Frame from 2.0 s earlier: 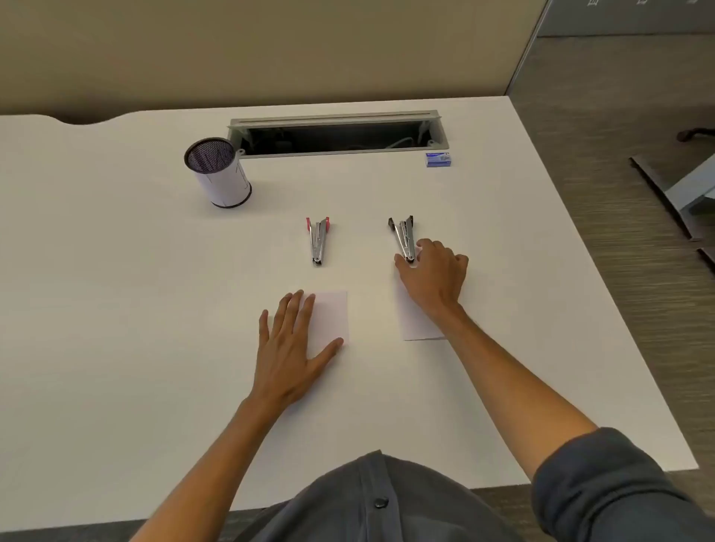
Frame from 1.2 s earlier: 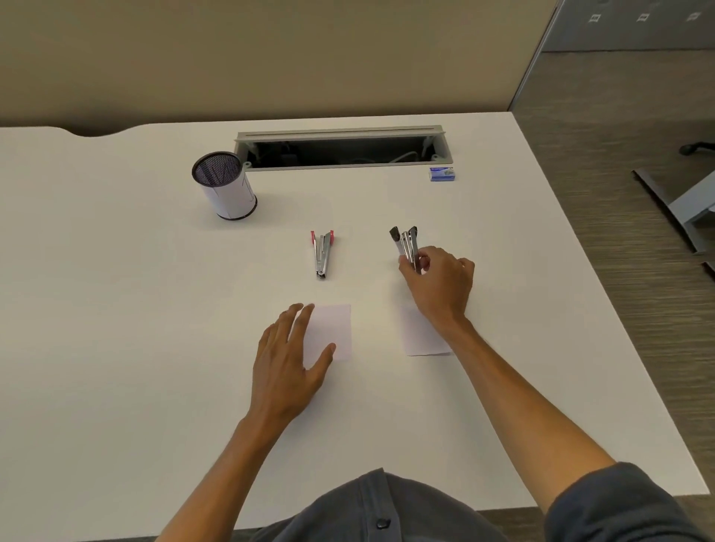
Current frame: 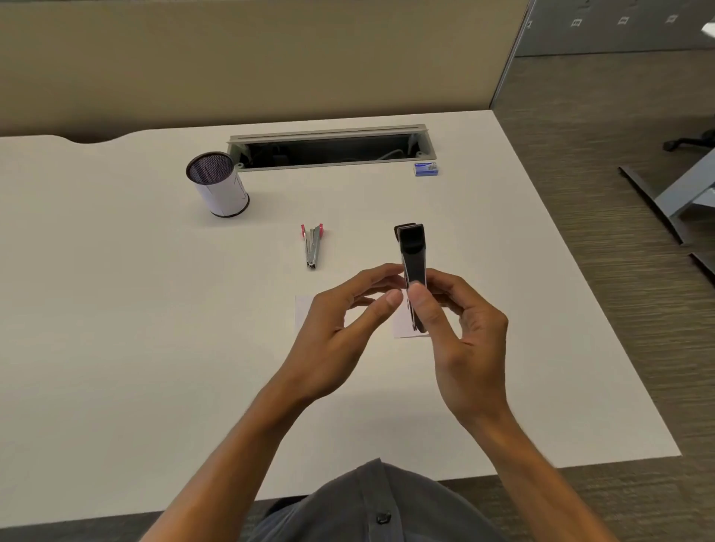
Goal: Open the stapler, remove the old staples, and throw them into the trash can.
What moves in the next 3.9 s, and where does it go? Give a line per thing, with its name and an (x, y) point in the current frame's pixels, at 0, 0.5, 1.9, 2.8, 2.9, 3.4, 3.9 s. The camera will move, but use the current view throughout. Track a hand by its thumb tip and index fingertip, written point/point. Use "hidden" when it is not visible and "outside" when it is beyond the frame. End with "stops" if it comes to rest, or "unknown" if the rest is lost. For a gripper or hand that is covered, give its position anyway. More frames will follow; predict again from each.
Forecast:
black and silver stapler: (414, 272) (423, 285) (418, 312) (414, 314) (405, 314) (377, 340) (370, 366)
left hand: (394, 289)/(405, 266) (402, 287)/(417, 268) (412, 306)/(421, 295) (403, 308)/(399, 275) (395, 306)/(388, 277) (354, 340)/(351, 319) (341, 374)/(338, 361)
right hand: (419, 285)/(410, 271) (441, 299)/(402, 292) (422, 294)/(421, 280) (427, 287)/(433, 276) (426, 289)/(432, 279) (418, 331)/(417, 311) (420, 366)/(416, 350)

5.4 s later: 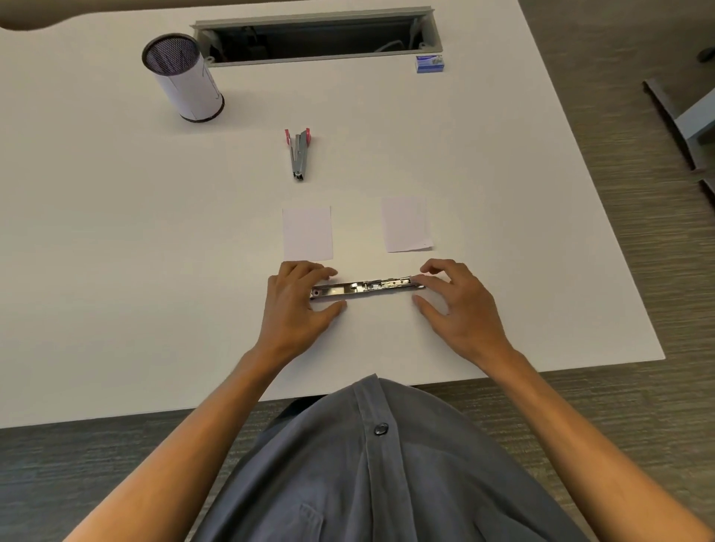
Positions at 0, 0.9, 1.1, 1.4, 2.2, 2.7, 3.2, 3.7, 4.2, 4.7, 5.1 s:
left hand: (342, 301)/(335, 275) (386, 286)/(383, 278) (387, 285)/(385, 279) (384, 284)/(384, 280) (378, 286)/(384, 281) (391, 283)/(383, 276) (389, 282)/(384, 273) (372, 288)/(373, 274) (366, 285)/(372, 273) stops
right hand: (419, 298)/(415, 279) (389, 301)/(393, 277) (388, 301)/(391, 276) (388, 280)/(387, 274) (369, 298)/(367, 274) (399, 304)/(417, 279) (390, 299)/(397, 277) (388, 280)/(402, 280) (385, 276)/(396, 277) stops

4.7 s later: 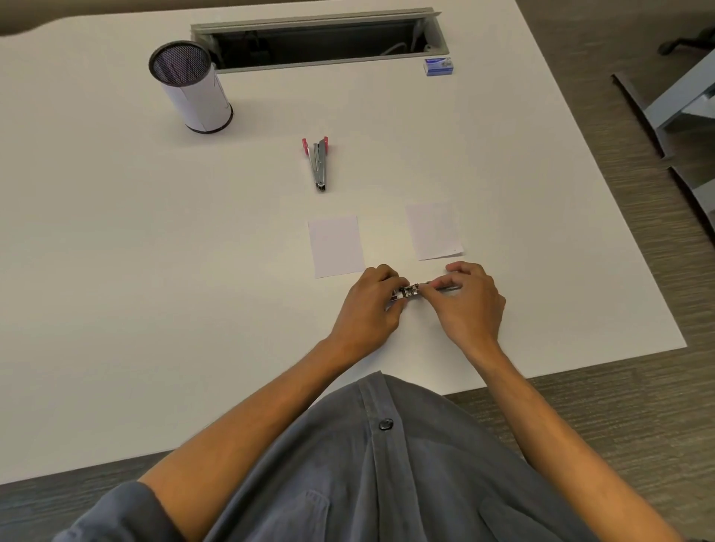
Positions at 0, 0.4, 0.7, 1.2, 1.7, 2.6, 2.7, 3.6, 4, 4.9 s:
old metal staples: hidden hidden hidden hidden (429, 287) (356, 202) (343, 190) (190, 44) (168, 43) hidden
left hand: (404, 294)/(407, 280) (406, 294)/(407, 282) (407, 295)/(407, 283) (420, 291)/(418, 280) (421, 290)/(418, 281) (307, 257)/(301, 243) (290, 255)/(285, 241) (229, 231)/(225, 218) (216, 227)/(213, 213) (274, 240)/(269, 227)
right hand: (419, 283)/(428, 285) (417, 285)/(430, 285) (419, 285)/(431, 287) (432, 283)/(437, 287) (428, 284)/(435, 287) (365, 206)/(359, 203) (351, 193)/(345, 189) (200, 46)/(192, 45) (180, 49)/(171, 44) (317, 73)/(317, 75)

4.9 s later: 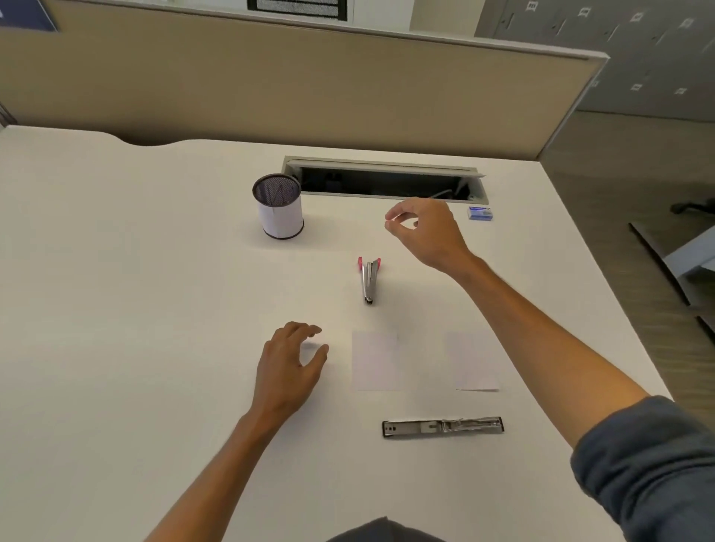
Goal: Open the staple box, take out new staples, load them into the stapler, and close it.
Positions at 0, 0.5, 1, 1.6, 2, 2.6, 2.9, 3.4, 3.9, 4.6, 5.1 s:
small blue staple box: (480, 213) (480, 213) (480, 213) (479, 214) (479, 218) (490, 223) (497, 250) (533, 300) (547, 330) (555, 356) (541, 352)
left hand: (323, 347)/(320, 334) (335, 353)/(332, 340) (335, 352)/(332, 337) (334, 351)/(332, 337) (338, 348)/(336, 335) (362, 340)/(363, 324) (397, 314)/(397, 301) (476, 311)/(487, 279) (494, 325)/(539, 305) (511, 345)/(546, 331) (517, 347)/(530, 326)
right hand: (388, 219)/(387, 219) (478, 230)/(486, 217) (486, 226)/(496, 207) (481, 223)/(485, 208) (484, 222)/(483, 213) (495, 230)/(496, 217) (504, 262)/(509, 228) (544, 317)/(559, 253) (566, 351)/(583, 278) (582, 373)/(585, 315) (610, 344)/(595, 345)

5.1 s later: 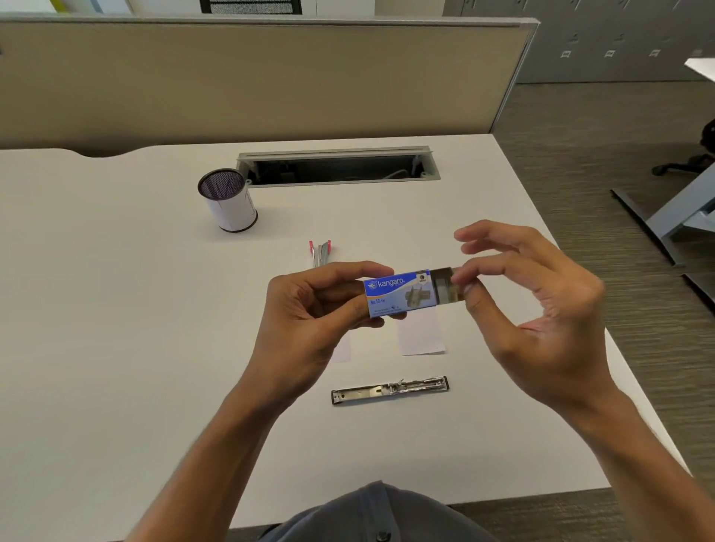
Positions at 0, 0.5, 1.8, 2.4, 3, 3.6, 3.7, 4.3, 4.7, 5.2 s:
small blue staple box: (409, 292) (415, 301) (405, 306) (410, 303) (409, 294) (411, 271) (413, 264) (419, 233) (433, 207) (432, 196)
left hand: (378, 288)/(390, 268) (392, 302)/(400, 281) (373, 305)/(390, 286) (406, 329)/(405, 284) (407, 316)/(406, 275) (408, 292)/(408, 255) (405, 286)/(408, 252) (396, 272)/(387, 219) (381, 252)/(379, 225) (369, 260)/(371, 238)
right hand: (470, 278)/(459, 281) (443, 289)/(447, 285) (454, 286)/(443, 285) (442, 289)/(441, 288) (448, 283)/(437, 274) (413, 265)/(427, 272) (398, 269)/(426, 264) (402, 231)/(434, 229) (420, 209)/(442, 218) (419, 200)/(443, 205)

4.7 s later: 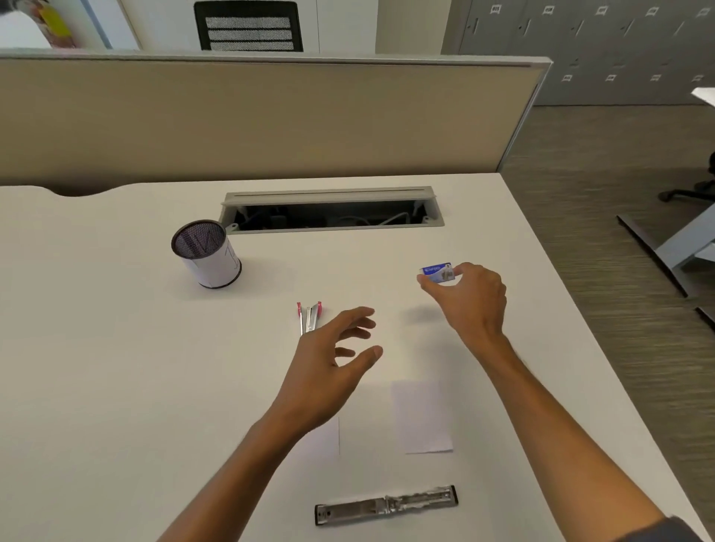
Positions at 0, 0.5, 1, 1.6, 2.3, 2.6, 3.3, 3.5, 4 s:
small blue staple box: (438, 273) (436, 251) (435, 241) stops
strip of new staples: hidden hidden hidden hidden (426, 383) (420, 443) (401, 519) outside outside
left hand: (377, 346)/(375, 310) (362, 350)/(365, 324) (350, 356)/(358, 337) (349, 363)/(357, 347) (380, 435)/(389, 419) (406, 480)/(399, 453) (406, 536)/(418, 540) outside outside
right hand: (424, 275)/(448, 285) (422, 255)/(448, 261) (419, 241)/(445, 247) (449, 253)/(446, 268) (441, 383)/(427, 381) (426, 442)/(421, 443) (401, 521)/(408, 518) outside/(403, 540) outside

